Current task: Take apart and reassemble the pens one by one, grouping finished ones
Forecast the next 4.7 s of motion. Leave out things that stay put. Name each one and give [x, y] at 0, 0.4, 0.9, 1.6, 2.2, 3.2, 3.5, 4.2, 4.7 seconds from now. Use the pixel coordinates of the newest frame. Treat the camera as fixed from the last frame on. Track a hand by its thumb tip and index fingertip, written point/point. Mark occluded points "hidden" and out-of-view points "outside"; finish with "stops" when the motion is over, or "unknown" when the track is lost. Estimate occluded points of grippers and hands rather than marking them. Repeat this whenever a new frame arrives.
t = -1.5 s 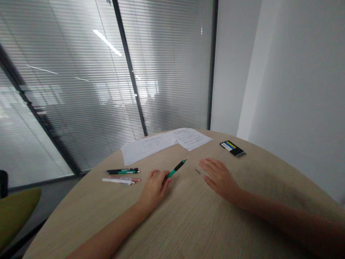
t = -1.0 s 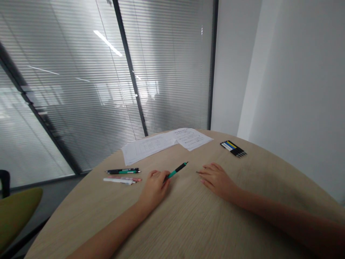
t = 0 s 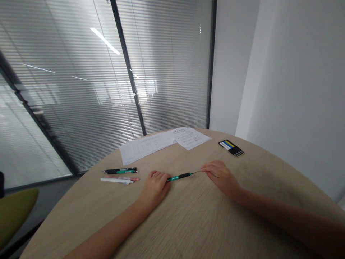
green pen with black grip: [178, 177] [178, 177] [178, 177] [181, 180] [184, 183] [183, 182] [181, 180] stops
small metal pen spring: [197, 171] [197, 172] [197, 172] [198, 176] [200, 179] [199, 177] [195, 176] [196, 175] hidden
metal pen tip cone: hidden hidden hidden [203, 168] [203, 168] [203, 168] [203, 168] [201, 171] [199, 174]
left hand: [168, 182]/[171, 181] [168, 182]/[171, 181] [168, 182]/[171, 181] [172, 183]/[174, 184] [174, 186]/[177, 186] [174, 185]/[176, 184] stops
right hand: [206, 170]/[201, 173] [205, 172]/[200, 174] [205, 172]/[201, 174] [204, 176]/[198, 176] [202, 180]/[197, 179] [203, 175]/[198, 172] [206, 171]/[200, 166] [201, 173]/[199, 171] [201, 176]/[198, 174]

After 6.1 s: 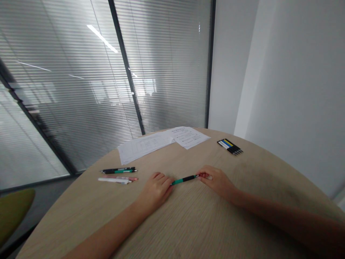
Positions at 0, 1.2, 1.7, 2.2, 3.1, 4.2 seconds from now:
right hand: [199, 178]/[196, 177] [199, 176]/[205, 185] [199, 177]/[203, 187] [199, 173]/[203, 187] [198, 177]/[197, 178] [199, 177]/[205, 186]

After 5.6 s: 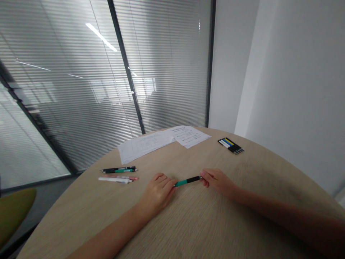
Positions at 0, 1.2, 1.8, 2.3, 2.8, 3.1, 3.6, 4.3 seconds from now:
green pen with black grip: [185, 181] [184, 179] [184, 179] [184, 181] [184, 180] [185, 181] [185, 181] [195, 184]
left hand: [175, 187]/[178, 184] [174, 184]/[177, 182] [174, 184]/[176, 183] [175, 185]/[178, 184] [175, 185]/[177, 183] [176, 186]/[177, 184] [175, 186]/[178, 184] [186, 196]/[192, 200]
right hand: [201, 172]/[205, 184] [198, 178]/[196, 175] [198, 175]/[194, 171] [200, 173]/[202, 182] [199, 176]/[201, 180] [200, 176]/[204, 183] [200, 175]/[204, 184] [196, 201]/[184, 198]

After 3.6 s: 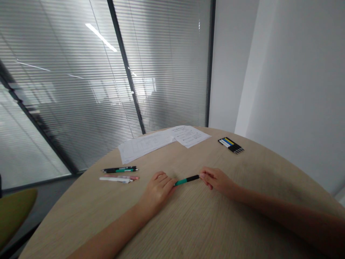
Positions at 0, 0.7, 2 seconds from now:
green pen with black grip: [185, 181] [195, 184] [222, 162]
metal pen tip cone: [201, 176] [207, 173] [226, 179]
left hand: [176, 185]/[178, 183] [187, 196]/[193, 199] [179, 194]/[176, 175]
right hand: [200, 175]/[205, 183] [196, 201]/[185, 197] [218, 145]/[222, 164]

